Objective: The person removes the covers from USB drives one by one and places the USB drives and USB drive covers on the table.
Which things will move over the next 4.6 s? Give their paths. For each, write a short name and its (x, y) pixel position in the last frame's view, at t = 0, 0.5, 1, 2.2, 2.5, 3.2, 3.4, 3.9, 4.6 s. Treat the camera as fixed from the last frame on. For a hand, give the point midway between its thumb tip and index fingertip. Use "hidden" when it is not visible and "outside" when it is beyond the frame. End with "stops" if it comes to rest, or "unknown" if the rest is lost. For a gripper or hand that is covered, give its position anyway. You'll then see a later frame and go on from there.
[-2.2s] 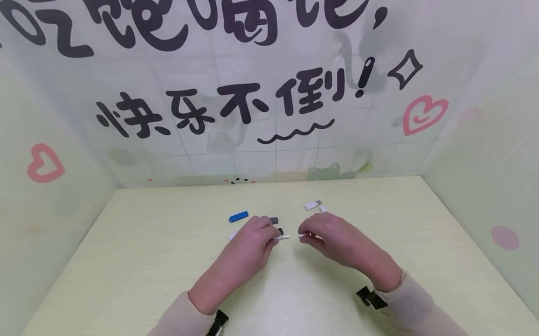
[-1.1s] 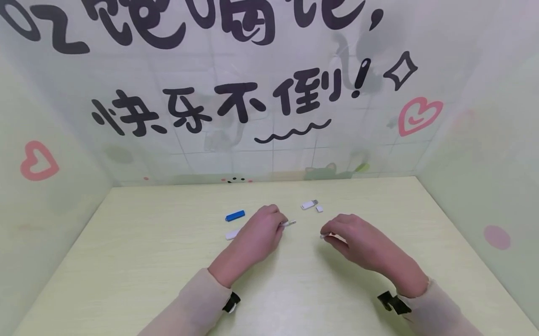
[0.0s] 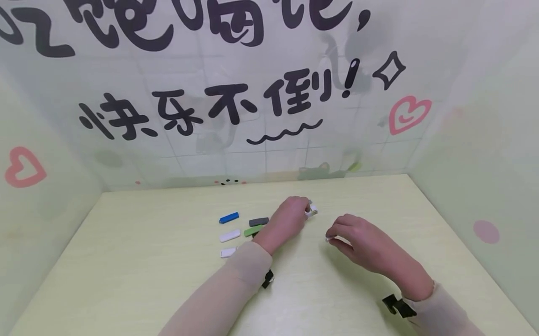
white USB drive cover: (328, 239) (331, 240) (331, 240) hidden hidden (325, 219) (325, 219) (325, 220) hidden
left hand: (300, 213) (306, 214) (307, 215) (301, 218) (292, 221) (261, 235) (252, 235) (239, 236) (225, 246)
right hand: (322, 242) (325, 242) (325, 242) (327, 227) (323, 223) (319, 220) (318, 219) (318, 219) (314, 221)

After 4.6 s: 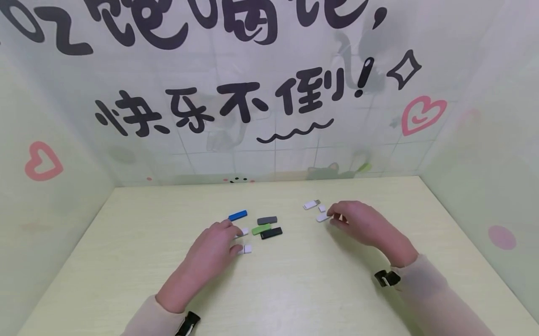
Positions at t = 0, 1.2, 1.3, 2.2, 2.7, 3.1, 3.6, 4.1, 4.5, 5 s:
white USB drive: (241, 250) (240, 251) (240, 250) (259, 232) (275, 232) (277, 232) (278, 234) stops
white USB drive cover: (248, 249) (247, 250) (248, 249) (268, 232) (284, 231) (286, 232) stops
left hand: (234, 243) (231, 254) (232, 254) (251, 235) (268, 235) (271, 236) stops
right hand: (323, 221) (309, 233) (309, 233) (294, 230) (281, 231) (279, 235) (278, 236) stops

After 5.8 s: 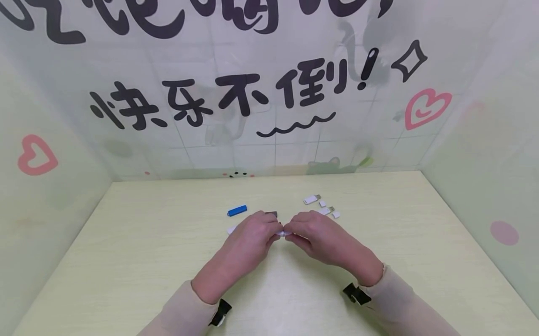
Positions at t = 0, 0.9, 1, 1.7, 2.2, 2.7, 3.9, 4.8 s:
white USB drive: (280, 233) (280, 232) (280, 232) (279, 230) (279, 229) (277, 229) (293, 224) (331, 219)
white USB drive cover: (287, 233) (288, 232) (289, 232) (290, 229) (291, 229) (294, 227) (329, 220) (350, 223)
left hand: (274, 237) (273, 235) (274, 235) (272, 234) (272, 233) (271, 231) (285, 226) (318, 219)
right hand: (278, 237) (279, 235) (280, 235) (281, 234) (282, 232) (284, 229) (319, 223) (341, 226)

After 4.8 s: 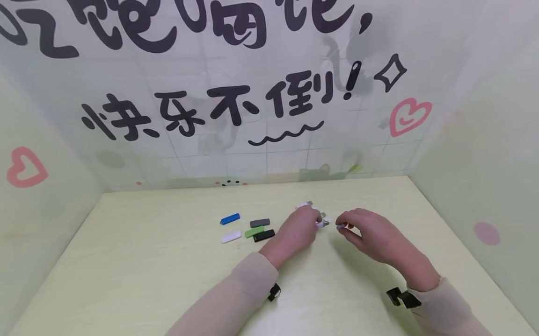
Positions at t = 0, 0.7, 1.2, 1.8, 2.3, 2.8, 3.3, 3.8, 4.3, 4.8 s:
white USB drive: (322, 224) (331, 225) stops
left hand: (310, 224) (320, 224) (321, 225) (321, 226) (310, 219) (282, 225) (260, 231) (245, 229) (231, 221) (222, 215)
right hand: (331, 230) (335, 230) (336, 231) (335, 232) (336, 231) (332, 233) (332, 230) (332, 231) (329, 227) (308, 224)

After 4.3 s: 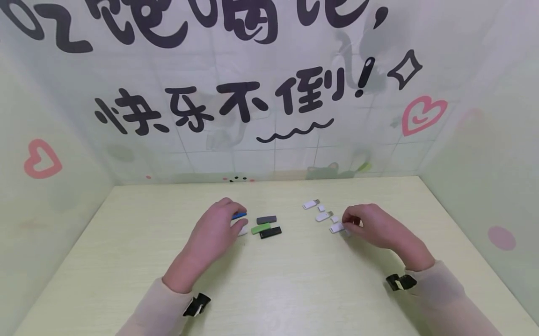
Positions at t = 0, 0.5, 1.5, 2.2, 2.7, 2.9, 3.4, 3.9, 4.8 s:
blue USB drive: (237, 216) (237, 216) (238, 213) (238, 215) (238, 215) (239, 214) (251, 218) (269, 226) (277, 232)
blue USB drive cover: (244, 213) (244, 213) (245, 213) (243, 214) (244, 214) (245, 213) (257, 217) (276, 226) (286, 232)
left hand: (239, 218) (229, 212) (231, 212) (229, 217) (229, 217) (230, 215) (242, 221) (259, 230) (271, 235)
right hand: (336, 226) (315, 223) (294, 226) (293, 229) (292, 227) (290, 226) (284, 224) (278, 227) (277, 234)

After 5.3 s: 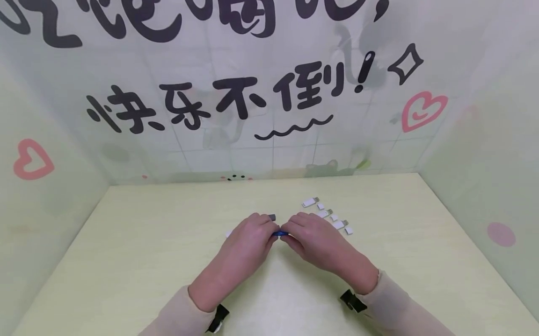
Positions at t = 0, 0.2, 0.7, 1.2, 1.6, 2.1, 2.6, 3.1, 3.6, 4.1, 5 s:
blue USB drive: (277, 233) (277, 234) (278, 234) (277, 234) (278, 233) (278, 233) (276, 230) (272, 225) (276, 218) (284, 208) (292, 207)
blue USB drive cover: (285, 233) (284, 234) (286, 234) (286, 234) (287, 233) (288, 233) (291, 230) (298, 224) (312, 223) (319, 225) (323, 228)
left hand: (270, 236) (270, 236) (272, 237) (272, 236) (272, 235) (272, 235) (269, 233) (264, 229) (269, 221) (275, 212) (280, 208)

